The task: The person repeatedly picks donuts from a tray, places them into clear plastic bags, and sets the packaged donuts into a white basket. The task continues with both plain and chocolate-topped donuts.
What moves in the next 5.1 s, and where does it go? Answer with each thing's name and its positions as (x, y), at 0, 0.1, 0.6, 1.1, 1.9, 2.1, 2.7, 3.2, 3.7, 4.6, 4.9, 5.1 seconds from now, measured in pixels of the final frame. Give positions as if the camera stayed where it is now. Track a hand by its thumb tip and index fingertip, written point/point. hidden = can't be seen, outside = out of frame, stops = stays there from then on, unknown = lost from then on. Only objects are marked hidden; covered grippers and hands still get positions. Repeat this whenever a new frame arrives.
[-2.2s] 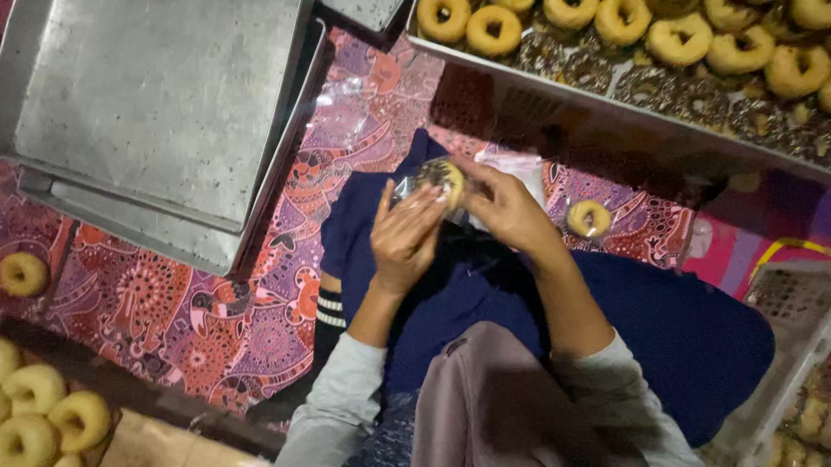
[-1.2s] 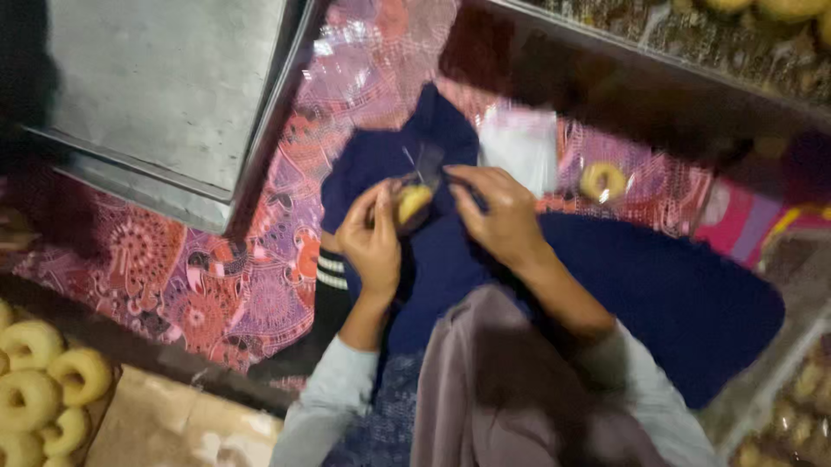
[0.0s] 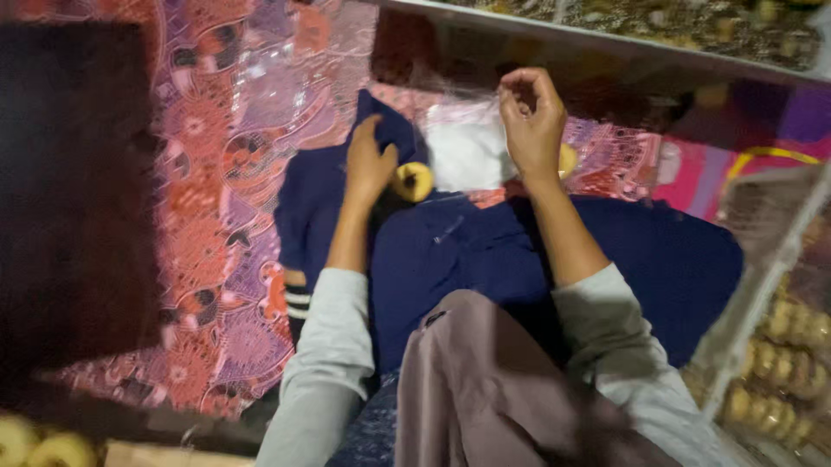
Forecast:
chocolate-topped donut: (413, 182) (415, 183) (435, 165) (475, 144) (677, 5) (677, 5) (677, 5) (663, 12) (513, 106) (369, 276) (361, 261) (396, 251)
clear plastic bag: (470, 104) (500, 85) (750, 109) (750, 109) (750, 109) (750, 109) (750, 109) (750, 109) (750, 109) hidden hidden hidden
clear plastic bag: hidden hidden hidden hidden (500, 91) (475, 102) (503, 103) (478, 89) (506, 92) (366, 263) (358, 255) (394, 255)
left hand: (387, 148)/(374, 118) (409, 158)/(399, 132) (434, 177)/(420, 146) (426, 142)/(451, 136) (487, 132)/(488, 121) (476, 108)/(454, 80) (490, 102)/(484, 72) (426, 68)/(452, 70) (453, 85)/(488, 71) (314, 242)/(333, 235) (314, 228)/(329, 222) (363, 233)/(358, 219)
right hand: (495, 93)/(500, 83) (538, 80)/(546, 69) (768, 107)/outside (449, 176)/(470, 105) (501, 118)/(514, 100) (497, 123)/(500, 110) (495, 159)/(489, 132) (618, 35)/(682, 0) (494, 138)/(534, 82) (430, 181)/(434, 152) (364, 240)/(362, 218) (362, 219)/(360, 207)

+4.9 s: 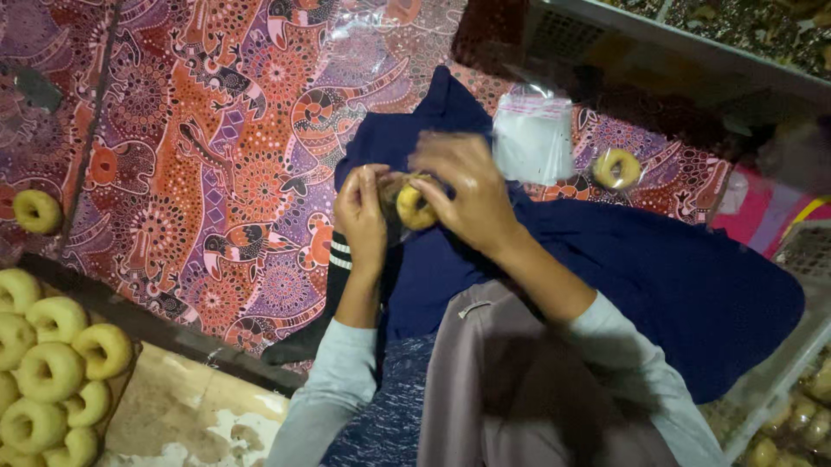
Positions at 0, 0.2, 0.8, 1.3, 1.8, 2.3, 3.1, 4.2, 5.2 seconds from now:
chocolate-topped donut: (417, 205) (448, 206) (405, 243) (402, 245) (408, 240) (413, 196) (436, 120) (609, 152) (609, 152)
clear plastic bag: (413, 201) (443, 211) (409, 235) (405, 246) (416, 222) (417, 180) (441, 114) (609, 153) (609, 153)
clear plastic bag: hidden hidden hidden hidden hidden hidden hidden (533, 58) (415, 14)
left hand: (371, 169)/(386, 167) (415, 185)/(412, 171) (389, 202)/(393, 183) (391, 196)/(404, 196) (397, 201)/(403, 201) (362, 178)/(370, 162) (414, 147)/(415, 154) (508, 50)/(503, 25) outside
right hand: (423, 186)/(426, 162) (419, 169)/(419, 157) (436, 165)/(430, 153) (399, 214)/(386, 195) (454, 154)/(450, 134) (419, 203)/(413, 178) (478, 135)/(482, 127) (542, 98)/(566, 59) outside

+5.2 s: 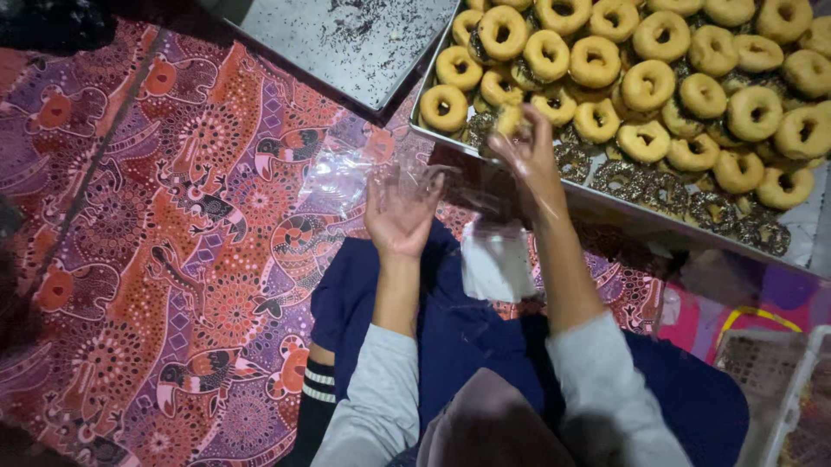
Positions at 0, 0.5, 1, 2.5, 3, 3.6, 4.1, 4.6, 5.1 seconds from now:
chocolate-topped donut: (576, 296) (576, 296) (576, 296) (576, 296) (576, 296) (599, 278) (592, 278) (776, 356) hidden
clear plastic bag: (576, 295) (576, 295) (576, 295) (576, 295) (576, 295) (597, 277) (588, 277) (771, 355) hidden
bagged donut: (590, 287) (590, 287) (590, 287) (590, 287) (590, 287) (604, 281) (597, 283) (782, 363) hidden
chocolate-topped donut: (506, 122) (491, 241) (428, 364) (414, 373) (406, 342) (612, 275) (616, 277) (810, 356) hidden
clear plastic bag: (406, 188) (460, 200) (416, 305) (406, 341) (405, 324) (591, 271) (576, 271) (764, 342) hidden
left hand: (369, 178)/(395, 164) (432, 228)/(423, 197) (376, 303)/(382, 299) (375, 328)/(382, 324) (376, 351)/(378, 361) (587, 276)/(568, 275) (586, 277)/(570, 257) (634, 376)/(644, 335) (765, 464)/(770, 457)
right hand: (491, 136)/(519, 102) (464, 240)/(497, 195) (442, 306)/(447, 280) (430, 312)/(411, 314) (444, 316)/(448, 316) (601, 277)/(620, 270) (581, 271)/(612, 265) (751, 361)/(755, 328) (624, 311)/(630, 288)

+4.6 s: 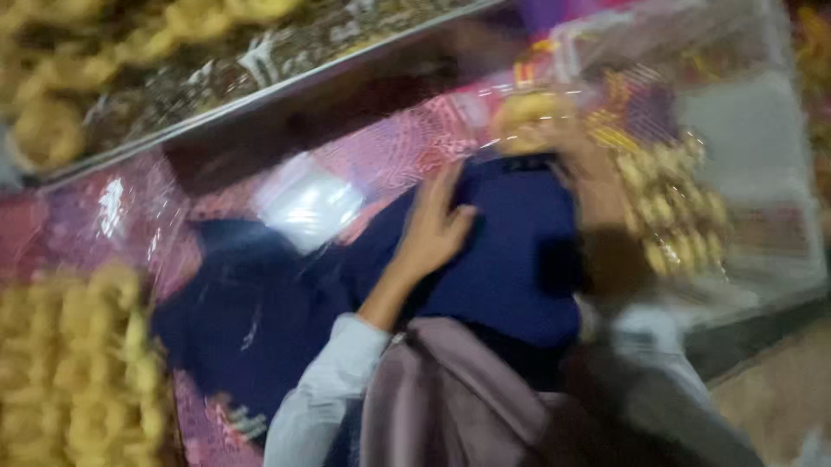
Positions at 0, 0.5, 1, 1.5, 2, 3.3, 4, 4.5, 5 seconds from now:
chocolate-topped donut: (47, 134) hidden hidden hidden hidden outside (82, 281) (163, 341) (236, 388)
clear plastic bag: hidden hidden (280, 160) (281, 187) (284, 148) (100, 234) (86, 273) (162, 335) (234, 356)
left hand: (461, 217)/(448, 175) (599, 204)/(603, 195) (292, 168)/(287, 159) (308, 168)/(312, 168) (283, 136)/(246, 113) (90, 271)/(72, 238) (168, 290)/(75, 300) (186, 349)/(163, 353) (201, 356)/(198, 352)
right hand: (529, 137)/(524, 101) (437, 158)/(430, 133) (389, 171)/(376, 155) (323, 139)/(323, 118) (288, 164)/(287, 154) (9, 95)/(2, 30) (140, 264)/(107, 230) (195, 326)/(165, 302) (230, 340)/(217, 341)

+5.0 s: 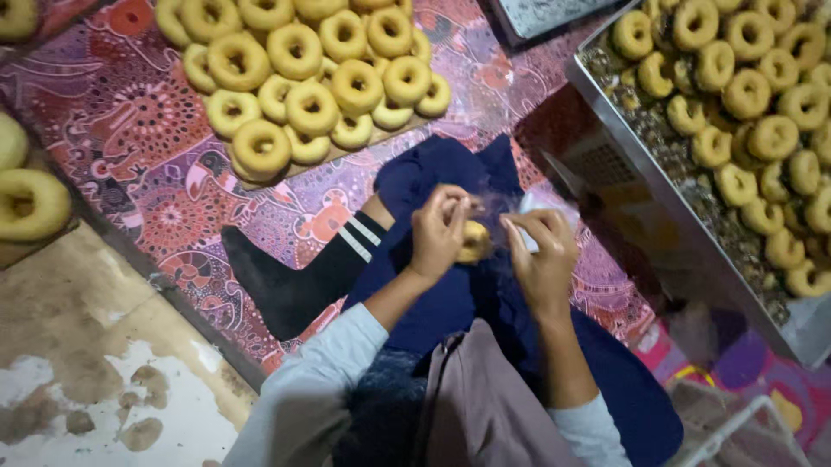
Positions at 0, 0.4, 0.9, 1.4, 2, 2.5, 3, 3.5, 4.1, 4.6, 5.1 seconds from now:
chocolate-topped donut: (470, 241) hidden hidden hidden hidden (313, 308) (369, 256) (427, 247) (431, 190) (433, 203) (485, 223)
clear plastic bag: (483, 227) (504, 210) (532, 197) (447, 228) hidden hidden (380, 273) (429, 232) (434, 193) (433, 203) (481, 221)
left hand: (469, 197)/(471, 193) (492, 209)/(493, 194) (521, 220)/(527, 201) (433, 214)/(417, 191) (366, 308)/(330, 287) (315, 310)/(305, 310) (347, 261)/(366, 247) (410, 222)/(423, 225) (419, 199)/(415, 214) (395, 201)/(398, 217) (476, 215)/(476, 214)
right hand: (506, 222)/(509, 214) (500, 199)/(505, 179) (525, 256)/(531, 223) (485, 244)/(480, 228) (501, 266)/(505, 252) (525, 279)/(529, 259) (414, 291)/(430, 220) (453, 237)/(446, 221) (492, 212)/(494, 213) (464, 219)/(462, 213) (517, 215)/(521, 208)

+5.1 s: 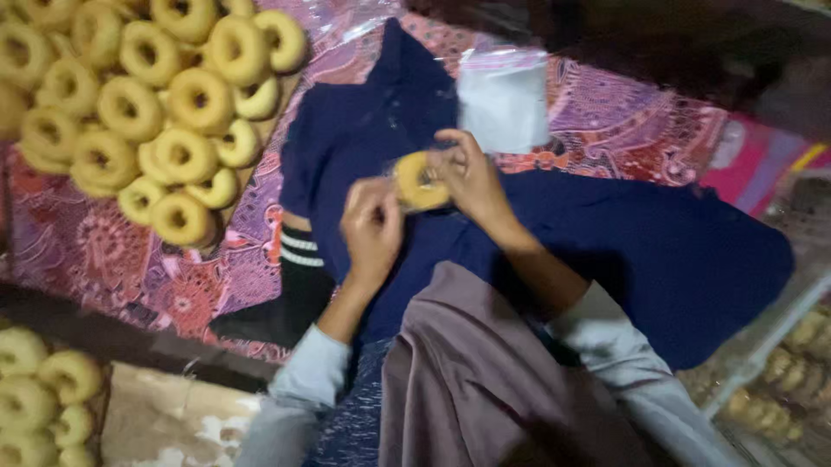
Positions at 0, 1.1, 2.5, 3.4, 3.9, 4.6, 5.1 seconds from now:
chocolate-topped donut: (422, 180) hidden hidden hidden (544, 140) stops
clear plastic bag: (415, 182) hidden hidden hidden (546, 138) stops
clear plastic bag: hidden (459, 131) (464, 166) (500, 56) (465, 36) (467, 58) (395, 156)
chocolate-topped donut: hidden hidden outside outside outside (420, 111) (319, 244)
left hand: (389, 196)/(389, 194) (452, 123)/(443, 118) (439, 117)/(443, 109) (508, 113)/(496, 59) (402, 8)/(419, 8) (388, 23)/outside (402, 194)/(400, 173)
right hand: (448, 151)/(451, 138) (492, 120)/(484, 109) (485, 110)/(482, 95) (493, 91)/(510, 6) outside (452, 97)/(497, 37) (421, 192)/(430, 157)

